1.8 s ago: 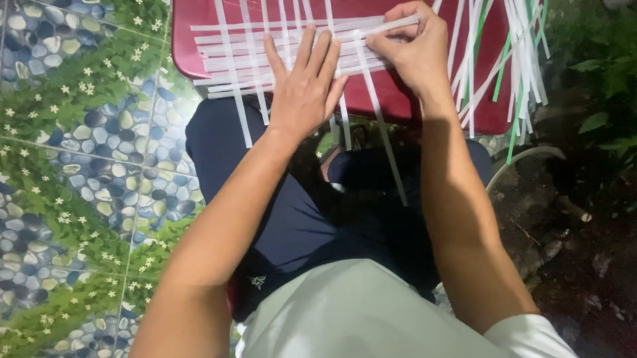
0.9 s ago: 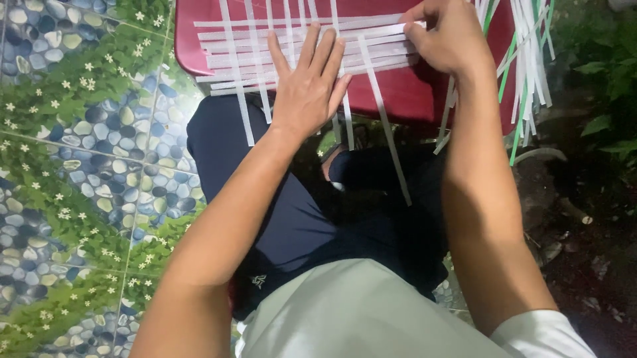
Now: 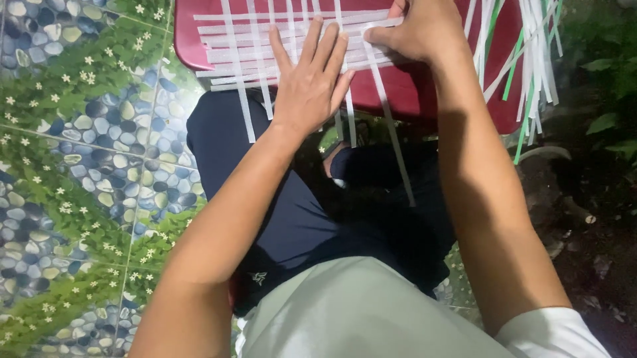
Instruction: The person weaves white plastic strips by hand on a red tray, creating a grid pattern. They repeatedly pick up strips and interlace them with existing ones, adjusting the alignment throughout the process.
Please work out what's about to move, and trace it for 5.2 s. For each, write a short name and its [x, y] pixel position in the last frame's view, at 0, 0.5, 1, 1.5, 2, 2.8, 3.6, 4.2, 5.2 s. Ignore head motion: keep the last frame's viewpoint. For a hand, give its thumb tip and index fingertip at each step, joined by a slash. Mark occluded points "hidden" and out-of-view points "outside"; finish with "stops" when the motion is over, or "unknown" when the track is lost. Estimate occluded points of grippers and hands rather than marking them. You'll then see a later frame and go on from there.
white plastic strip: [388, 116] [389, 117] [389, 116] [388, 115] [391, 115] [379, 114] [370, 114] stops
right hand: [370, 35]/[399, 24] [372, 33]/[394, 29] [368, 37]/[378, 19] [375, 60]/[386, 23] [375, 77]/[382, 25] [372, 67]/[390, 18] [383, 54]/[394, 4] [387, 25]/[402, 16] [391, 25]/[404, 9]

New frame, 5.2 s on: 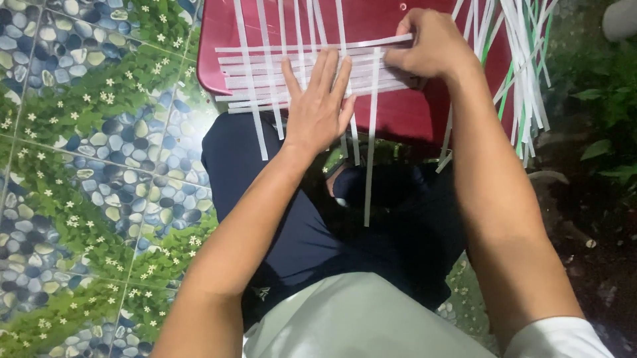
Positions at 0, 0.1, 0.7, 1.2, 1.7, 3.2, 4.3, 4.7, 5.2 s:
white plastic strip: [372, 136] [372, 135] [367, 134] [365, 131] [370, 128] [360, 69] [360, 60] [363, 57] [363, 56]
left hand: [357, 95]/[349, 56] [357, 95]/[349, 56] [357, 95]/[349, 56] [357, 96]/[348, 56] [357, 93]/[349, 55] [353, 90]/[346, 53] [269, 21]/outside [294, 31]/outside [292, 30]/outside
right hand: [391, 58]/[403, 45] [380, 71]/[397, 45] [374, 97]/[383, 35] [371, 106]/[402, 80] [363, 156]/[371, 127] [365, 103]/[369, 87] [344, 94]/[354, 71] [345, 89]/[357, 64] [372, 63]/[373, 37]

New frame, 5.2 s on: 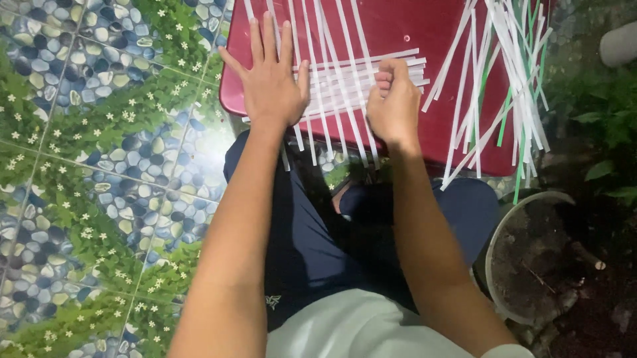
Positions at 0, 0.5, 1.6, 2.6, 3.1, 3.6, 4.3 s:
left hand: [307, 60]/[288, 20] [306, 60]/[286, 20] [299, 55]/[282, 20] [290, 62]/[283, 26] [297, 57]/[279, 24] stops
right hand: [380, 89]/[380, 66] [383, 83]/[382, 62] [331, 78]/[334, 59] [333, 86]/[314, 72] [353, 102]/[349, 86] [351, 126]/[351, 108] [332, 121]/[347, 95]

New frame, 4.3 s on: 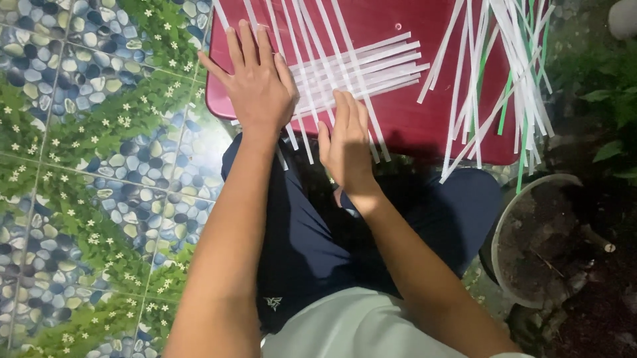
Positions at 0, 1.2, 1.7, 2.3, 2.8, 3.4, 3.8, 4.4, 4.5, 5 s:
left hand: [277, 55]/[261, 23] [278, 56]/[260, 22] [278, 55]/[260, 23] [277, 56]/[258, 23] [277, 55]/[257, 23] [278, 55]/[258, 23] [276, 58]/[256, 21] [275, 60]/[260, 20] [278, 58]/[258, 22] [341, 127]/[338, 85]
right hand: [321, 120]/[334, 92] [352, 115]/[360, 83] [355, 110]/[365, 80] [365, 91]/[371, 62] [365, 95]/[364, 76] [367, 98]/[364, 86] [369, 96]/[359, 80] [370, 96]/[386, 53] [399, 100]/[423, 55] [423, 157]/[438, 129]

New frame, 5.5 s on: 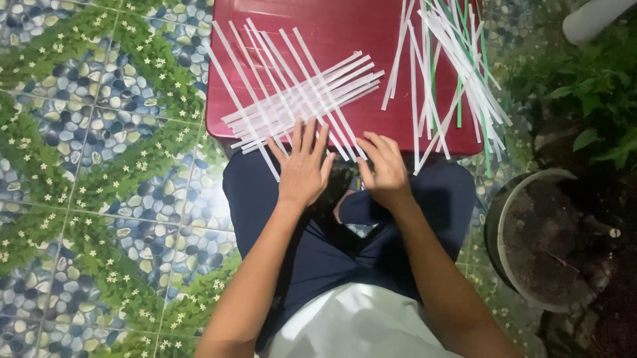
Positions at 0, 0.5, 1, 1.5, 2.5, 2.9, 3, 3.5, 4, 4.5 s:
left hand: [334, 155]/[329, 125] [307, 91]/[286, 57] [329, 101]/[322, 71] [328, 102]/[322, 73] [323, 100]/[321, 73] [324, 99]/[322, 73] [323, 100]/[321, 73] stops
right hand: [357, 158]/[357, 141] [352, 159]/[347, 147] [353, 166]/[355, 148] [360, 139]/[361, 122] [352, 129]/[346, 111] [351, 130]/[346, 113] [350, 133]/[345, 120] [335, 139]/[331, 129] [329, 152]/[328, 141] [328, 161]/[333, 181]

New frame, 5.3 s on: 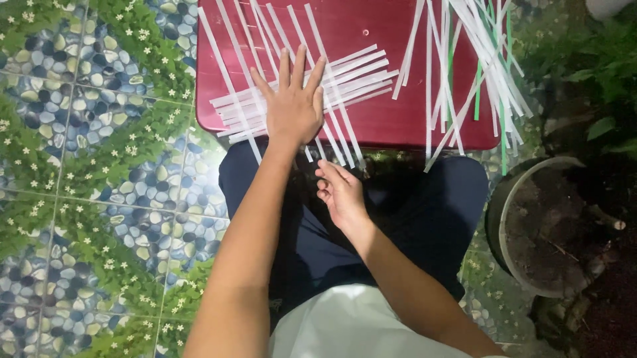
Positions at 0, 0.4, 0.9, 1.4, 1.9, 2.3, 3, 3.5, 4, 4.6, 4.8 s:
woven grid of white plastic strips: [303, 93] [303, 93] [303, 93] [303, 93] [303, 93] [303, 93] [303, 93] [298, 104] [292, 118] [296, 133] [297, 134]
white plastic strip: [335, 85] [335, 85] [335, 85] [335, 85] [335, 83] [336, 86] [340, 90] [335, 99] [331, 113] [332, 128] [333, 129]
white plastic strip: [429, 83] [429, 83] [429, 83] [429, 83] [429, 83] [429, 83] [430, 85] [454, 110] [554, 104] [375, 207] [371, 203]
left hand: [323, 86]/[325, 53] [327, 87]/[324, 54] [323, 85]/[325, 53] [322, 85]/[324, 53] [323, 86]/[324, 53] [326, 85]/[326, 53] [328, 88]/[327, 55] [325, 101]/[324, 68] [320, 115]/[325, 83] [318, 130]/[328, 102] [319, 130]/[328, 102]
right hand: [321, 163]/[320, 163] [322, 163]/[320, 162] [335, 154]/[334, 163] [350, 152]/[347, 168] [359, 153]/[352, 160] [359, 152]/[354, 154] [422, 156]/[430, 129] [489, 149]/[492, 138] outside [367, 179]/[359, 172] [365, 175]/[356, 167]

